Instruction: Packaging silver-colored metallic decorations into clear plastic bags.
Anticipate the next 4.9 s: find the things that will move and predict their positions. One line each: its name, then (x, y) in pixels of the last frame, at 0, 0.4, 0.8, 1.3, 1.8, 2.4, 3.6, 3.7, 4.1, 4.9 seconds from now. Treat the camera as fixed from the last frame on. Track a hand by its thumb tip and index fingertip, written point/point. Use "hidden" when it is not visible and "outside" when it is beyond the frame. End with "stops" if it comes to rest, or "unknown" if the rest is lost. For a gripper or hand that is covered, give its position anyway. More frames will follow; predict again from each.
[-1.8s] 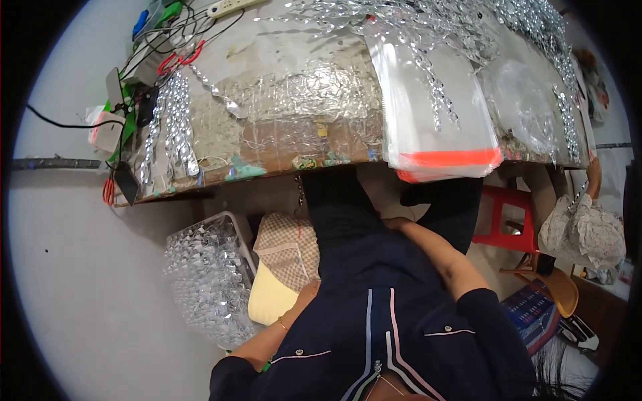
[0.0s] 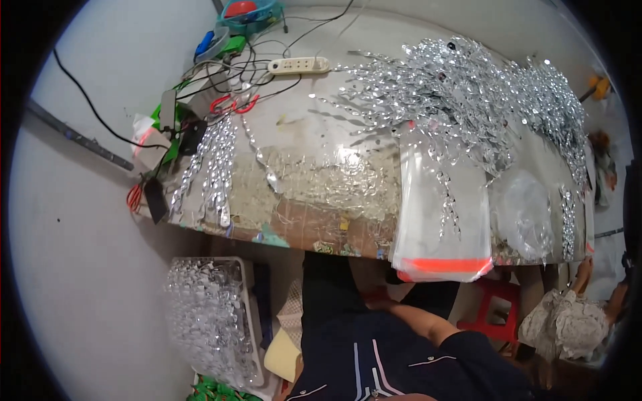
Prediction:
white paper tissue: hidden hidden hidden hidden (143, 127) (70, 146) (413, 245) (459, 323) outside outside
left hand: (309, 350)/(310, 353) (304, 331)/(304, 335) (295, 339)/(294, 343) (240, 295)/(247, 300) (149, 124)/(141, 132) (61, 162)/(62, 154) (383, 240)/(385, 221) (377, 322)/(411, 288) unknown
right hand: (371, 290)/(363, 289) (367, 316)/(363, 310) (354, 300)/(351, 296) (370, 294)/(365, 291) (382, 291)/(382, 289) (378, 290)/(377, 288) (453, 236)/(452, 220) (498, 296)/(498, 272) outside (377, 315)/(372, 311)

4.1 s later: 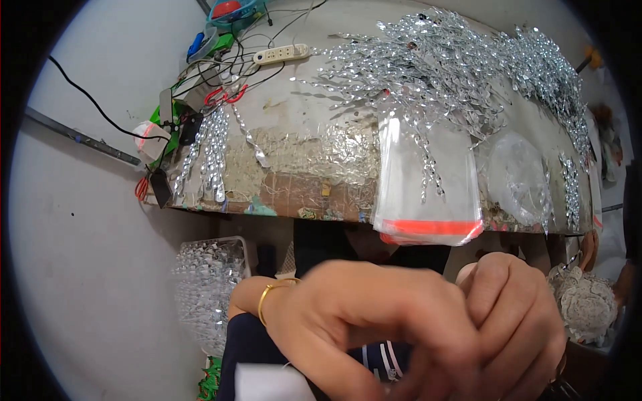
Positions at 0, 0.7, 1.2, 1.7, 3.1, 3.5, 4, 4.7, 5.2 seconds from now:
white paper tissue: (276, 384) outside outside outside outside (293, 391) (366, 372) (138, 180) hidden
left hand: outside/(477, 374) outside outside outside outside outside/(296, 396) (351, 399)/(365, 382) (139, 184)/(137, 182) (178, 179)/(178, 176)
right hand: (497, 393)/outside (358, 273)/(353, 268) (354, 283)/(350, 279) (353, 280)/(349, 277) (355, 273)/(352, 271) (355, 269)/(352, 267) (357, 266)/(353, 265) (360, 261)/(356, 260) (355, 263)/(356, 261)

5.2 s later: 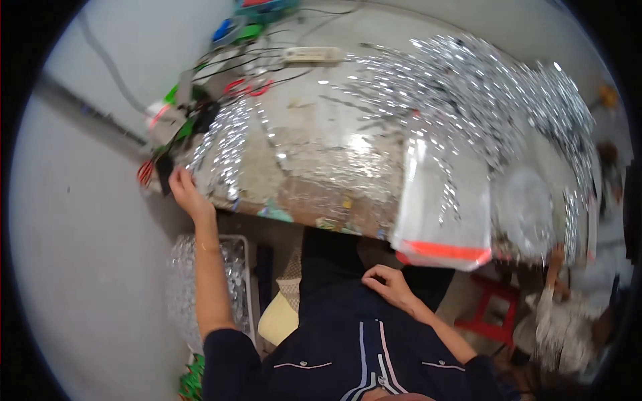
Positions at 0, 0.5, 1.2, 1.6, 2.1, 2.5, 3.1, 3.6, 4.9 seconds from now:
twisted silver metallic decoration: hidden hidden hidden (405, 167) (377, 206) (376, 242) (396, 244) (390, 245) (392, 229)
thin clear string: hidden hidden hidden hidden hidden hidden hidden (516, 214) (428, 195)
left hand: (184, 171)/(183, 168) (403, 209)/(406, 200) (405, 218)/(407, 216) (416, 152)/(410, 151) (400, 147)/(399, 143) (398, 194)/(401, 190) (414, 221)/(419, 219) (409, 220)/(414, 218) (427, 201)/(424, 200)
right hand: (366, 280)/(366, 278) (447, 236)/(447, 232) (445, 215)/(445, 209) (450, 237)/(450, 230) (456, 234)/(465, 222) (525, 222)/(524, 222) (518, 216)/(517, 219) (517, 213)/(516, 216) (438, 198)/(430, 197)

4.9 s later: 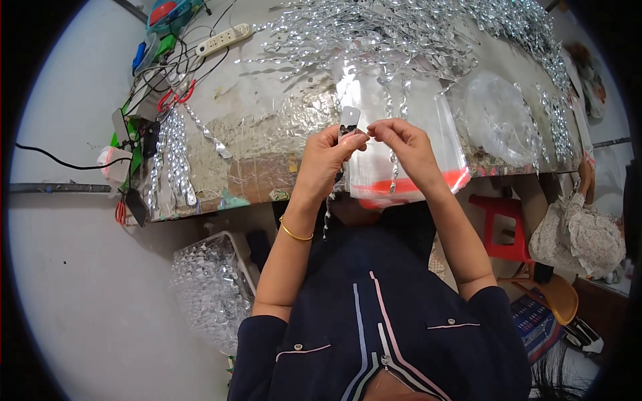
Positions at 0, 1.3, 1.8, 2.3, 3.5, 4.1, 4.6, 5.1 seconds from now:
twisted silver metallic decoration: (336, 178) (344, 178) (338, 183) (334, 179) (342, 177) (341, 161) (319, 178) (316, 185)
thin clear string: (365, 131) (375, 131) (378, 125) (359, 133) (362, 138) (368, 136) (361, 130) (363, 141)
left hand: (364, 137)/(363, 138) (373, 158)/(371, 157) (350, 139)/(355, 136) (339, 135)/(346, 131) (350, 147)/(358, 141) (354, 150)/(361, 135) (350, 149)/(354, 135) (356, 150)/(360, 135)
right hand: (376, 131)/(370, 132) (397, 116)/(387, 115) (389, 114)/(383, 112) (366, 132)/(367, 132) (369, 138)/(379, 135) (369, 146)/(372, 130) (369, 127)/(358, 126) (367, 138)/(361, 138)

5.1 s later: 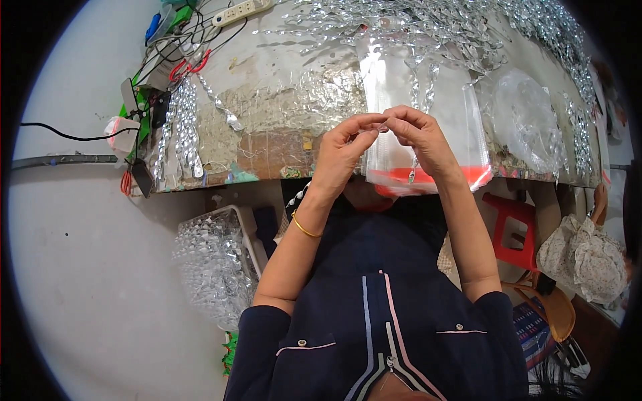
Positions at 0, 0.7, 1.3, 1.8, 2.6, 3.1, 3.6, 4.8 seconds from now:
twisted silver metallic decoration: (331, 165) (310, 155) (306, 123) (307, 122) (307, 124) (310, 134) (303, 129) (340, 158)
thin clear string: (386, 123) (389, 126) (379, 111) (375, 115) (389, 127) (388, 132) (393, 125) (370, 117)
left hand: (378, 132)/(384, 117) (379, 129)/(376, 110) (375, 116)/(375, 108) (382, 119)/(379, 121) (368, 131)/(369, 117) (367, 131)/(368, 119) (358, 118)/(359, 105) (353, 119)/(360, 112)
right hand: (390, 120)/(384, 120) (401, 110)/(394, 110) (382, 109)/(381, 110) (381, 110)/(380, 111) (395, 131)/(397, 121) (391, 139)/(392, 130) (396, 126)/(397, 123) (379, 117)/(384, 118)

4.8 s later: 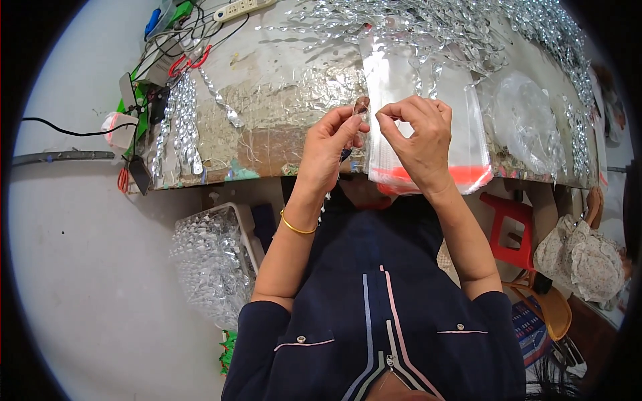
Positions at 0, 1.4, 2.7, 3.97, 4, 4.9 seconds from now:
twisted silver metallic decoration: (344, 156) (347, 167) (304, 177) (326, 98) (325, 99) (311, 103)
thin clear string: (375, 115) (378, 119) (380, 135) (388, 102) (387, 102) (400, 126)
left hand: (358, 118)/(364, 111) (372, 136)/(376, 122) (361, 117)/(362, 119) (383, 97)/(385, 87) (384, 103)/(386, 92) (376, 122)/(375, 123)
right hand: (384, 116)/(389, 117) (387, 121)/(387, 115) (403, 141)/(395, 136) (391, 100)/(385, 105) (391, 101)/(386, 106) (424, 129)/(422, 128)

